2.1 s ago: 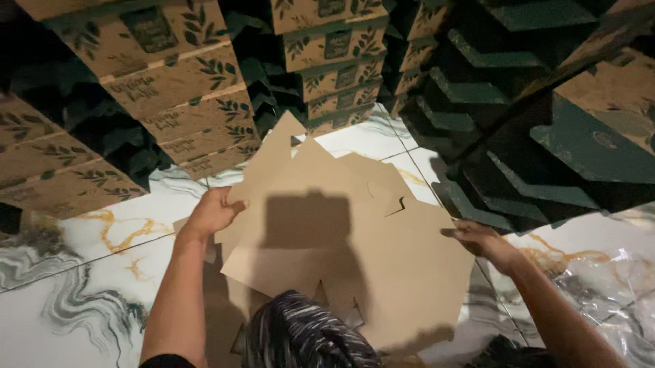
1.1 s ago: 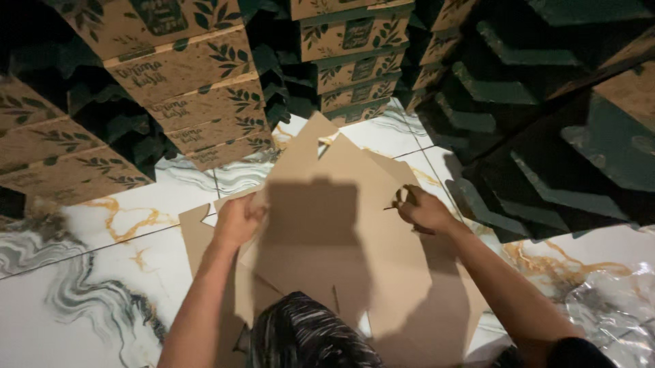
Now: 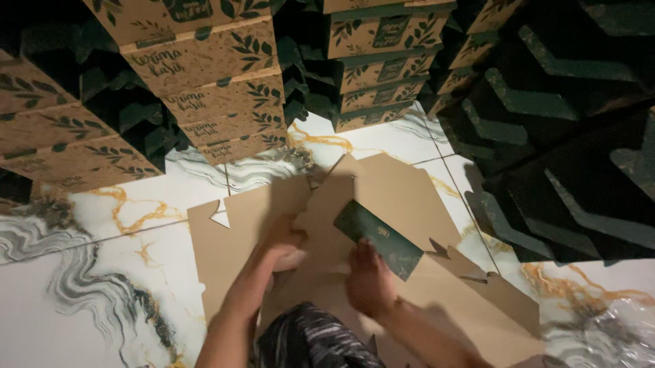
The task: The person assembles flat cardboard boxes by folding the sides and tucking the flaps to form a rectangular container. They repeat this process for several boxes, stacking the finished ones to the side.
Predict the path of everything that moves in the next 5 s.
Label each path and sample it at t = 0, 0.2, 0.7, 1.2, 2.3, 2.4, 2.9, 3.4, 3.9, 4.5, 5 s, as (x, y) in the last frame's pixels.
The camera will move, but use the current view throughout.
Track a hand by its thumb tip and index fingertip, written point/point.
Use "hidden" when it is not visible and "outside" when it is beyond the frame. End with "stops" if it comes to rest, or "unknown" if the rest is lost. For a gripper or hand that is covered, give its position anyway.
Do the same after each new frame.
brown and green cardboard box: (394, 281) (378, 275) (410, 280) (411, 269) (419, 255) (422, 248) (404, 251) (387, 247) (361, 239) (356, 241) (344, 242)
left hand: (305, 230)/(304, 215) (304, 238)/(305, 222) (307, 237)/(308, 226) (310, 205)/(317, 208) (308, 212)/(310, 216) (305, 215)/(307, 218) (292, 208)/(295, 212) (279, 230)/(279, 232) (236, 207)/(247, 210) (236, 222)/(243, 222) (214, 228)/(217, 232)
right hand: (359, 260)/(361, 240) (379, 197)/(383, 188) (311, 241)/(327, 204) (295, 286)/(292, 244) (377, 300)/(369, 287) (379, 284)/(384, 276) (412, 333)/(415, 276) (398, 300)/(413, 285) (439, 335)/(431, 294) (439, 284)/(444, 273) (457, 246)/(461, 255)

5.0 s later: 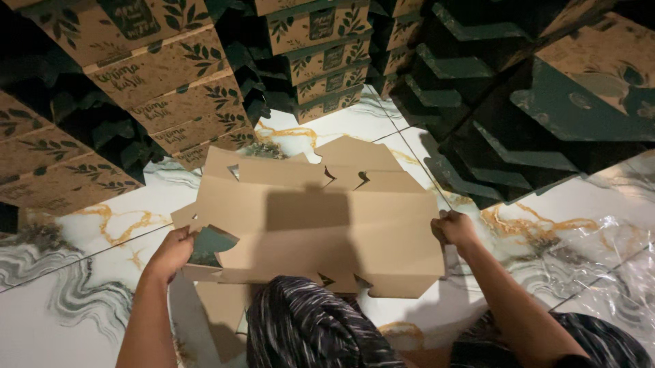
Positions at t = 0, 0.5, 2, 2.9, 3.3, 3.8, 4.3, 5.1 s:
brown and green cardboard box: (322, 227) (322, 228) (333, 214) (414, 207) (385, 201) (368, 206) (354, 211) (338, 216)
left hand: (198, 233)/(202, 238) (211, 235)/(208, 234) (254, 241)/(255, 231) (381, 185)/(378, 177) (302, 196)/(301, 187) (262, 220)/(258, 209) (254, 231)/(242, 209) (242, 240)/(229, 225)
right hand: (426, 213)/(431, 221) (425, 223)/(438, 230) (425, 224)/(414, 217) (374, 256)/(363, 235) (357, 244)/(358, 212) (363, 267)/(357, 234) (441, 208)/(470, 184) (434, 196)/(445, 185)

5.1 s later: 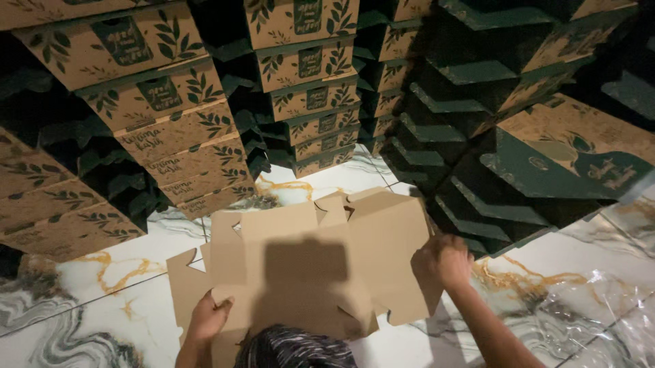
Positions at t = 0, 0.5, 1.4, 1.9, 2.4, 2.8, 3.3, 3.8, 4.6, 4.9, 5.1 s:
brown and green cardboard box: (333, 268) (344, 265) (353, 259) (364, 250) (375, 271) (352, 278) (341, 295) (339, 263) (357, 249) (343, 251) (349, 248)
left hand: (236, 292)/(225, 276) (245, 257)/(249, 257) (376, 275)/(364, 258) (379, 268)/(380, 271) (414, 276)/(424, 306) (410, 277)/(414, 273) (403, 289)/(401, 279) (388, 263)/(376, 253) (378, 260)/(375, 259) (368, 268)/(367, 271) (375, 271)/(377, 269)
right hand: (426, 249)/(437, 239) (448, 266)/(443, 266) (464, 343)/(459, 301) (494, 308)/(470, 275) (468, 297)/(451, 261) (433, 296)/(423, 248) (421, 278)/(422, 225) (355, 341)/(356, 324) (416, 277)/(410, 257) (400, 286)/(390, 268) (406, 280)/(396, 263)

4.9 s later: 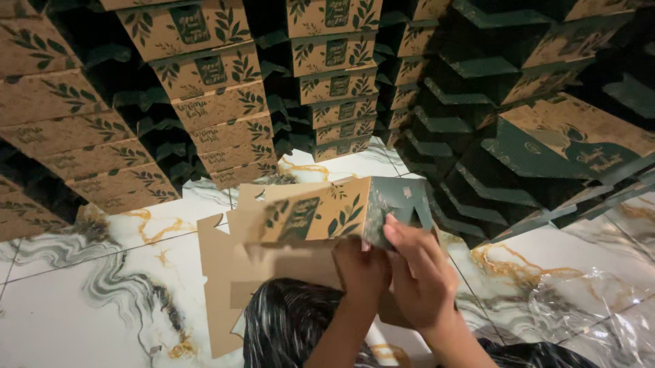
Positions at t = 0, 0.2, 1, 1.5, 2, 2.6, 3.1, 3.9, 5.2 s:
brown and green cardboard box: (353, 220) (359, 215) (344, 200) (336, 239) (335, 239) (340, 238) (341, 239) (343, 242) (374, 228)
left hand: (375, 242)/(374, 245) (380, 241)/(383, 240) (405, 260)/(401, 258) (388, 271)/(385, 265) (372, 242)/(375, 238) (376, 231)/(380, 230) (386, 237)/(393, 241) (390, 238)/(387, 239) (400, 259)/(399, 236)
right hand: (400, 247)/(392, 227) (406, 243)/(398, 224) (510, 219)/(527, 180) (423, 230)/(439, 208) (378, 289)/(394, 248) (426, 277)/(421, 259) (399, 267)/(400, 245) (359, 206)/(362, 199) (422, 240)/(435, 214)

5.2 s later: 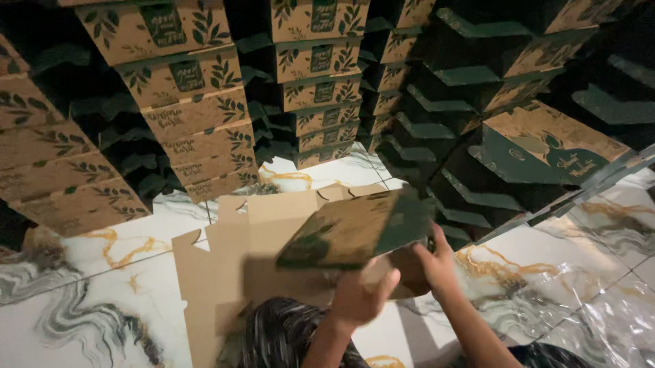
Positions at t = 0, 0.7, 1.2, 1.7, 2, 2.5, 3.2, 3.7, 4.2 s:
brown and green cardboard box: (363, 237) (381, 254) (381, 251) (378, 248) (384, 177) (568, 132) (582, 125) (586, 129) (579, 120)
left hand: (396, 269)/(392, 245) (365, 275)/(347, 241) (362, 292)/(364, 242) (360, 284)/(354, 240) (243, 233)/(250, 220) (291, 224)/(302, 221) (315, 220)/(324, 218) (329, 221)/(333, 221) (331, 222)/(335, 224)
right hand: (410, 245)/(420, 219) (431, 254)/(439, 247) (404, 283)/(416, 242) (405, 282)/(400, 252) (467, 222)/(468, 193) (636, 155)/(628, 119) (572, 148)/(602, 102) (587, 168)/(589, 128) (601, 165)/(620, 126)

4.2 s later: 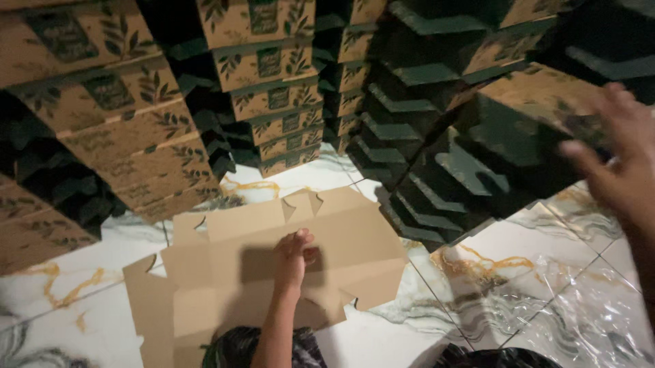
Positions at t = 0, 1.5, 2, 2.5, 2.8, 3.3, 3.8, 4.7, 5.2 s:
brown and green cardboard box: (297, 264) (297, 264) (297, 264) (297, 264) (283, 270) (282, 270) (276, 262) (364, 298) (347, 266)
left hand: (301, 231)/(306, 231) (294, 236)/(305, 232) (297, 236)/(307, 235) (305, 237)/(315, 237) (307, 234)/(321, 232) (300, 233)/(313, 230) (278, 227)/(289, 228) (322, 285)/(318, 274) (357, 266)/(362, 277)
right hand: (562, 160)/(579, 118) (344, 201)/(346, 187) (443, 251)/(440, 251) (391, 238)/(391, 227) (309, 210)/(305, 181) (303, 219)/(302, 208) (327, 215)/(324, 205) (425, 287)/(413, 268) (418, 294)/(404, 270)

